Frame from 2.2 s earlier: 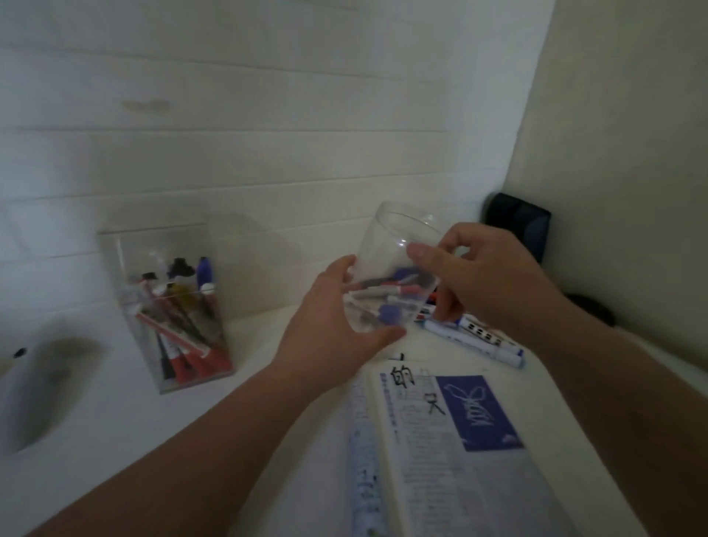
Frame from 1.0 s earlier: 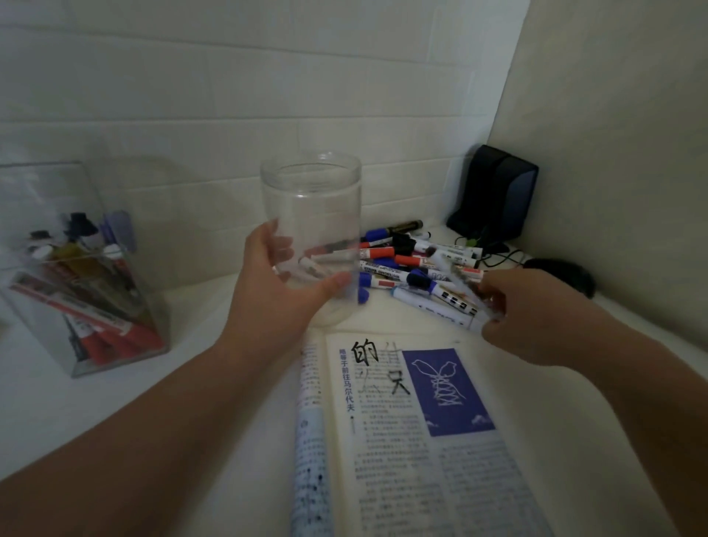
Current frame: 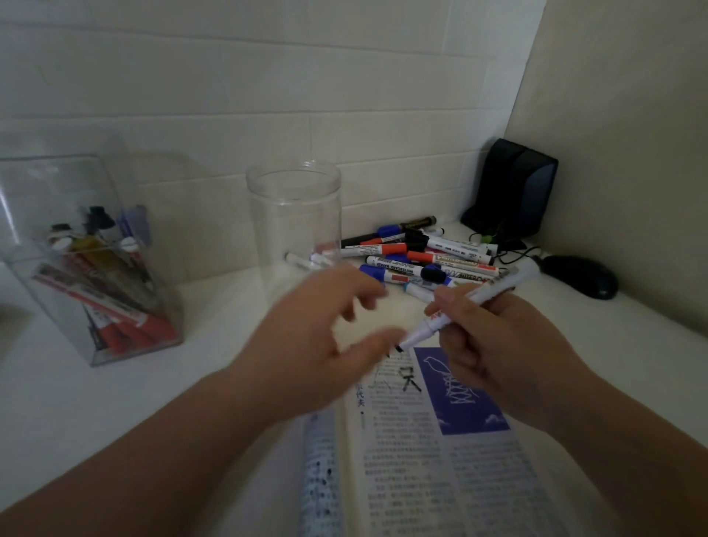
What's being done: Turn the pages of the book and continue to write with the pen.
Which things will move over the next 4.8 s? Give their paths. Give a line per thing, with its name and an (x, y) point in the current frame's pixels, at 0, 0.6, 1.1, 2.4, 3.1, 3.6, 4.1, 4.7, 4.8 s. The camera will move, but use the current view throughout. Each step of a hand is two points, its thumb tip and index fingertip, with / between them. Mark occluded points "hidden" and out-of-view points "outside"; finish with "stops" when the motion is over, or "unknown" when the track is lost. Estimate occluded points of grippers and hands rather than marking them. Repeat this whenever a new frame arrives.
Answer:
white marker with black ends: (469, 303) (462, 310) (483, 306) (434, 347) (438, 341) (438, 342) (441, 341) (449, 345) (444, 351)
white marker cap: (414, 338) hidden hidden (357, 368) stops
left hand: (400, 324)/(387, 292) (429, 323)/(428, 332) (417, 320)/(411, 290) (365, 374)/(363, 366) (366, 378)/(363, 364) (370, 378)/(364, 364) (365, 377)/(364, 363) stops
right hand: (435, 298)/(426, 323) (428, 304)/(427, 318) (449, 294)/(461, 309) (377, 385)/(384, 386) (381, 375)/(396, 384) (381, 378)/(394, 387) (382, 383)/(394, 390) (388, 391)/(400, 392) (385, 398)/(397, 399)

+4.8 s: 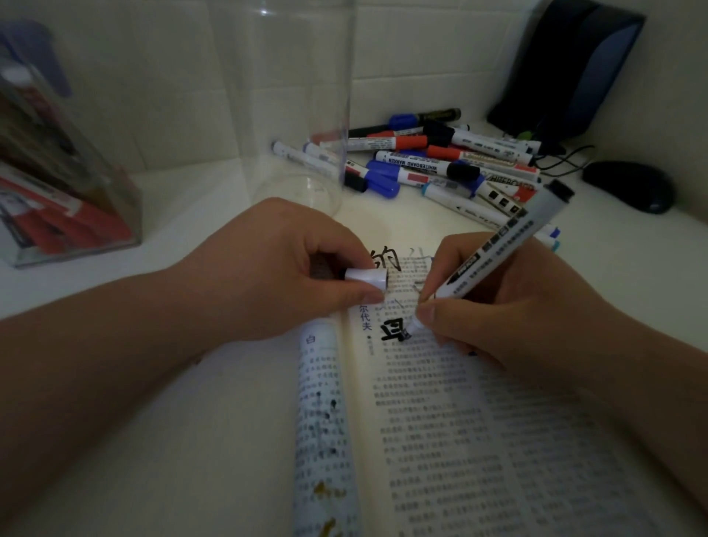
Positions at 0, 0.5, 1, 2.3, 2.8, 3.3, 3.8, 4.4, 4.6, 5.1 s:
white marker with black ends: (488, 258) (495, 253) (488, 273) (492, 246) (468, 231) outside (299, 142) stops
white dual-tip marker with light blue ends: (478, 214) (478, 214) (478, 214) (478, 214) (478, 214) (478, 214) (478, 214) (484, 183) (458, 229) (623, 228)
white marker cap: (366, 279) (366, 278) (365, 278) (381, 267) (378, 254) outside (280, 203) stops
left hand: (382, 291)/(379, 273) (383, 292)/(378, 273) (379, 291)/(378, 272) (405, 261)/(390, 258) (402, 247)/(381, 247) (368, 205)/(327, 196) (353, 231)/(360, 200) (371, 231)/(380, 206) (417, 271)/(418, 197) (430, 268)/(472, 214)
right hand: (410, 314)/(427, 315) (412, 312)/(426, 313) (409, 329)/(421, 323) (454, 242)/(441, 247) (437, 224)/(421, 225) unknown

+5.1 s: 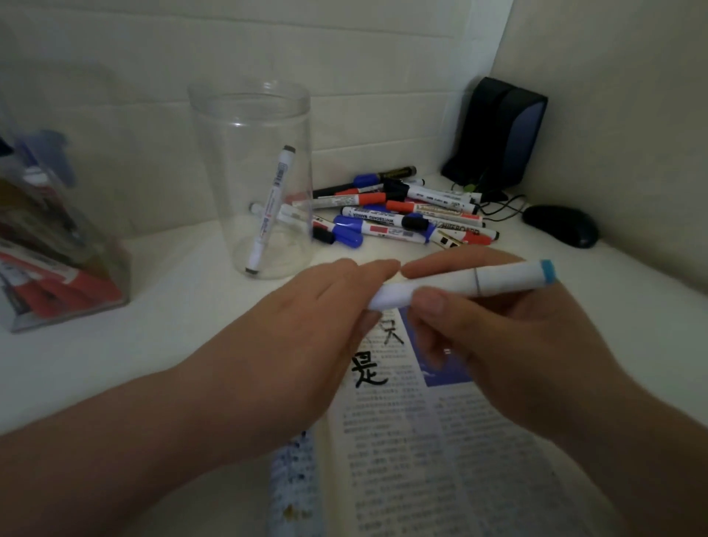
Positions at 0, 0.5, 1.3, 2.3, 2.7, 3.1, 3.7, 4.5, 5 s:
white dual-tip marker with light blue ends: (454, 287) (540, 247) (462, 301) (458, 326) (467, 302) (462, 299) (439, 310) (428, 274) (453, 363)
left hand: (374, 312)/(407, 265) (413, 421)/(415, 293) (401, 453)/(399, 311) (399, 450)/(394, 314) (400, 451)/(398, 310) (390, 394)/(370, 309) (369, 329)/(396, 278) (404, 321)/(366, 352) (392, 341)/(394, 329)
right hand: (404, 299)/(399, 288) (489, 223)/(508, 249) (399, 330)/(409, 334) (391, 362)/(405, 363) (405, 337)/(418, 341) (393, 325)/(411, 319) (377, 366)/(374, 330) (412, 275)/(388, 320) unknown

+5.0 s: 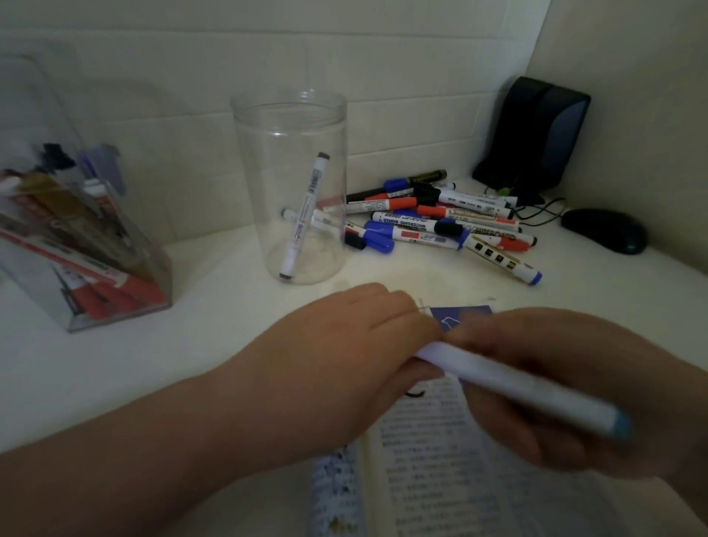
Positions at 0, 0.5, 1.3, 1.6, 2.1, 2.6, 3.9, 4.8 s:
white dual-tip marker with light blue ends: (503, 380) (483, 320) (518, 323) (506, 322) (524, 316) (518, 317) (496, 325) (467, 293)
left hand: (434, 353)/(434, 339) (439, 336)/(458, 318) (452, 475)/(466, 304) (449, 469)/(461, 305) (446, 468)/(454, 301) (444, 469)/(453, 300) (421, 322)/(429, 277) (412, 312)/(386, 327)

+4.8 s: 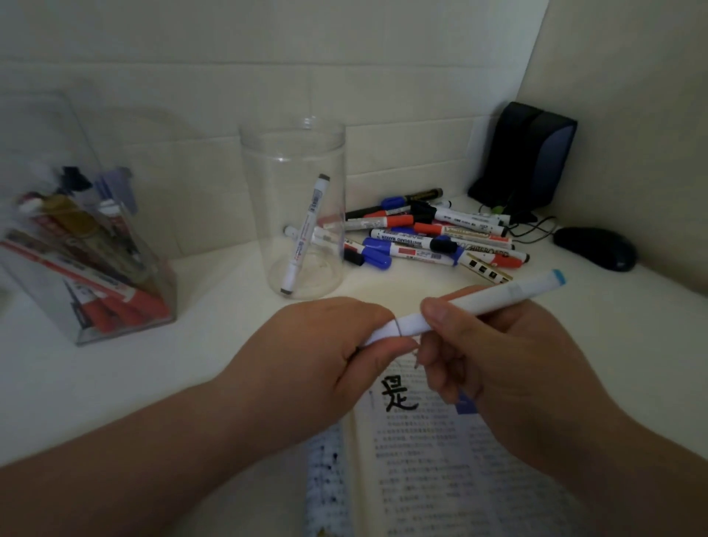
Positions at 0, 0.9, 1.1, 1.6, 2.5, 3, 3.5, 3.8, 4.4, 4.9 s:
white dual-tip marker with light blue ends: (459, 310) (306, 173) (294, 225) stops
blue-capped marker with gold label: (354, 248) (354, 248) (354, 248) (380, 230) (449, 319) (462, 327) (541, 277) (495, 330) (470, 344) (480, 346)
left hand: (406, 329)/(381, 343) (346, 283)/(335, 308) (362, 287)/(350, 311) (369, 295)/(357, 317) (420, 341)/(423, 322) (419, 348)/(422, 337) (444, 437)/(442, 316) (437, 479)/(404, 354) (422, 441)/(406, 354) (434, 480)/(410, 349)
right hand: (430, 308)/(415, 330) (337, 87)/(348, 80) (375, 183)/(375, 179) (403, 262)/(402, 248) (448, 324)/(438, 319) (430, 332)/(413, 329) (523, 255)/(498, 267) (434, 353)/(450, 353) (414, 363)/(423, 361) (430, 376)/(438, 379)

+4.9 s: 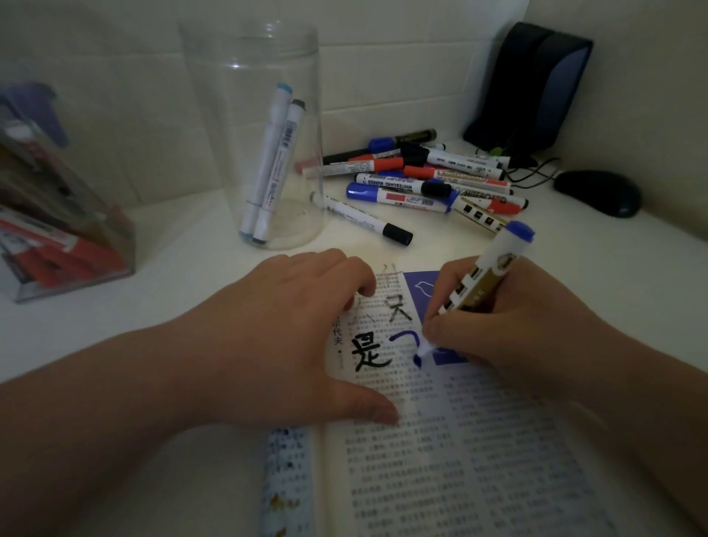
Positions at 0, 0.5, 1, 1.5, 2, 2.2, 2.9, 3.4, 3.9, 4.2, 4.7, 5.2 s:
blue-capped marker with gold label: (476, 290) (467, 302) (483, 274) (489, 270) (484, 280) (449, 287) (432, 299) (396, 199) outside (289, 163) stops
white marker with black cap: (362, 218) (362, 218) (362, 218) (362, 218) (362, 218) (362, 218) (362, 218) (362, 218) (362, 218) (362, 218) (359, 218) (452, 275)
left hand: (421, 435)/(397, 296) (369, 477)/(360, 332) (416, 428)/(390, 297) (419, 444)/(403, 180) (405, 441)/(415, 211) (419, 383)/(412, 176) (339, 222)/(306, 309) (271, 161)/(279, 196) (284, 218)/(303, 223) (283, 244)/(315, 262) (296, 249)/(324, 266) (398, 306)/(380, 279)
right hand: (419, 325)/(427, 328) (401, 338)/(411, 333) (416, 309)/(426, 314) (412, 299)/(423, 280) (455, 290)/(444, 274) (403, 286)/(428, 277) (414, 306)/(411, 302) (390, 189)/(375, 193) outside outside/(308, 6) (363, 226)/(380, 228) (394, 318)/(407, 298)

